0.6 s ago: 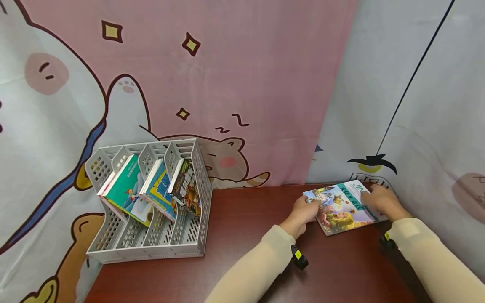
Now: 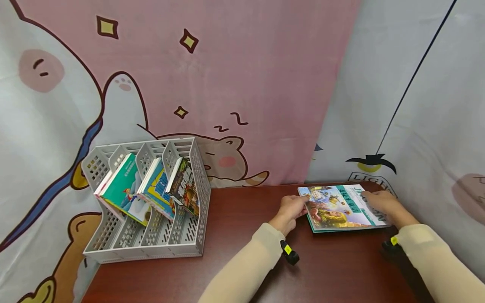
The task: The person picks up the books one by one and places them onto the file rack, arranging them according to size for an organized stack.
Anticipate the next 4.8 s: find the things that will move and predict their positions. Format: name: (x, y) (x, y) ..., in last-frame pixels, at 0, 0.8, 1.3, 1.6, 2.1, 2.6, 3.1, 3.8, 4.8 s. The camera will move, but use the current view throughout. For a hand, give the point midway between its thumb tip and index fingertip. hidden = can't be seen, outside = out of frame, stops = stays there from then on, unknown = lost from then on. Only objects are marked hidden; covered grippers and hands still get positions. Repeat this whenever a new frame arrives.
JINGDIAN fairy tale book with white and teal illustrated cover: (343, 207) (298, 207) (272, 216) (271, 214) (275, 217) (282, 234) (278, 219) (269, 195) (263, 208)
left hand: (311, 199) (265, 195) (241, 201) (241, 202) (246, 202) (271, 219) (268, 210) (260, 197) (247, 177)
right hand: (374, 195) (327, 192) (300, 200) (297, 198) (300, 195) (296, 196) (302, 180) (285, 194) (283, 203)

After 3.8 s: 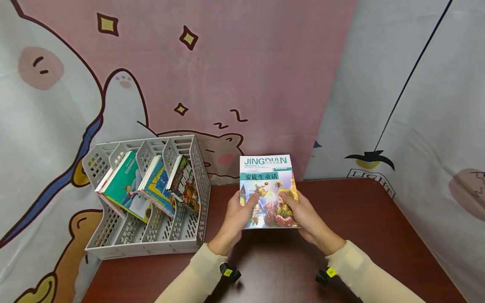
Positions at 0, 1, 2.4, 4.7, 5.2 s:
JINGDIAN fairy tale book with white and teal illustrated cover: (268, 191) (263, 204) (201, 202) (78, 216) (67, 219)
left hand: (259, 194) (247, 173) (190, 180) (39, 208) unknown
right hand: (284, 191) (282, 199) (242, 231) (199, 225) (199, 225)

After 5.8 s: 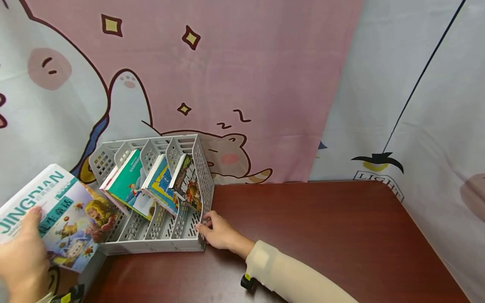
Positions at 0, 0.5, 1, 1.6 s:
JINGDIAN fairy tale book with white and teal illustrated cover: (59, 219) (75, 199) (89, 181) hidden

